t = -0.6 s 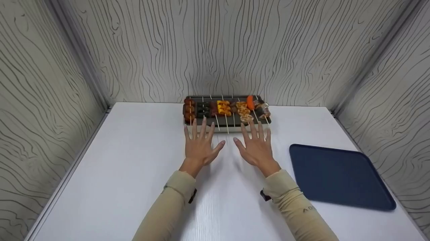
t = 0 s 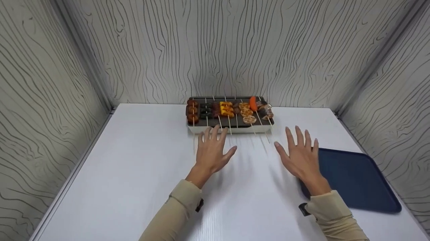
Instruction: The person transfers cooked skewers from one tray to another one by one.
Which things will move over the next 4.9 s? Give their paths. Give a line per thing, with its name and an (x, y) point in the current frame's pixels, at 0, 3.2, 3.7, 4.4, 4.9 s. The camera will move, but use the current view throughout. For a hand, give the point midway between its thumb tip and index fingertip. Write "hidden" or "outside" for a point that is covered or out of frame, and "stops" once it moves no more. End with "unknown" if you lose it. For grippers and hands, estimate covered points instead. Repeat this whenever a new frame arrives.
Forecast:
dark blue tray: (347, 179) (335, 177) (325, 171) (304, 167) (286, 163)
left hand: (238, 143) (295, 184) (282, 179) (263, 174) (245, 172)

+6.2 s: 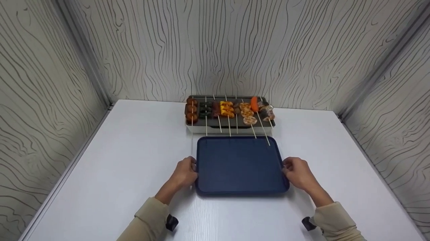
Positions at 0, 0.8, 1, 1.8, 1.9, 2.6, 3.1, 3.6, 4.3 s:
dark blue tray: (241, 165) (231, 165) stops
left hand: (201, 174) (191, 173) (191, 174) (192, 168) stops
right hand: (288, 173) (278, 173) (277, 174) (275, 175) (275, 175) (275, 175) (275, 170) (293, 139) (277, 136)

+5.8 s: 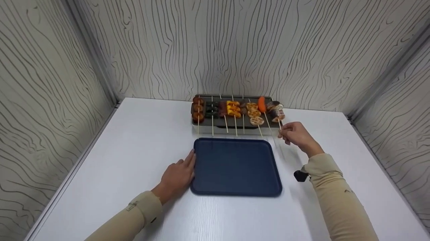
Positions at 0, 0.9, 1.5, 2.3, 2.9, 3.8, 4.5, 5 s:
silver-skinned fish skewer: (276, 112) (287, 114) (294, 123) (293, 143) (287, 151) (277, 159) (272, 159) (271, 160)
right hand: (284, 138) (296, 145) (304, 158) (305, 177) (298, 186) (290, 194) (284, 194) (284, 194)

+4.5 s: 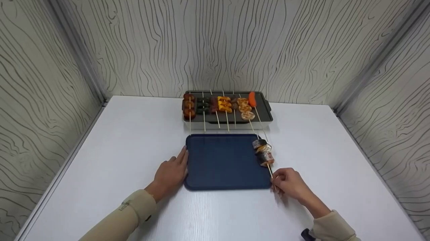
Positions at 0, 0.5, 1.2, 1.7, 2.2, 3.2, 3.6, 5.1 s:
right hand: (276, 186) (276, 186) (276, 185) (276, 185) (281, 174) (281, 138) (274, 134) (272, 134)

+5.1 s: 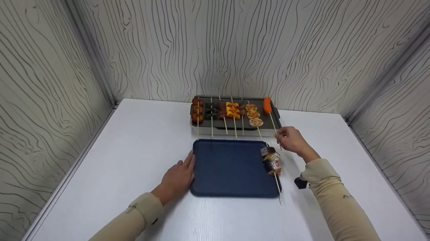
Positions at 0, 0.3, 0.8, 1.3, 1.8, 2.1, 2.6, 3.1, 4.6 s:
orange sausage skewer: (267, 105) (271, 102) (275, 104) (281, 108) (282, 114) (281, 122) (275, 133) (268, 143) (259, 152)
right hand: (281, 142) (283, 142) (289, 146) (295, 153) (297, 164) (297, 174) (294, 185) (287, 193) (275, 202)

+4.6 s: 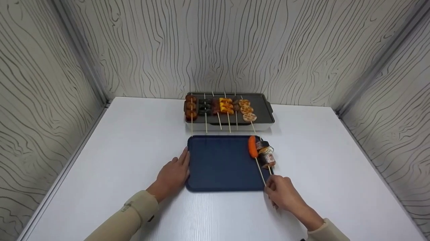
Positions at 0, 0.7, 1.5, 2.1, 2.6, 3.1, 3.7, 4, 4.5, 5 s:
lotus root slice skewer: (247, 110) (247, 110) (247, 110) (247, 110) (247, 110) (247, 110) (248, 109) (251, 106) (254, 106) (256, 106)
right hand: (269, 194) (270, 193) (287, 167) (283, 139) (265, 134) (257, 136) (258, 135) (260, 132) (264, 133) (266, 136)

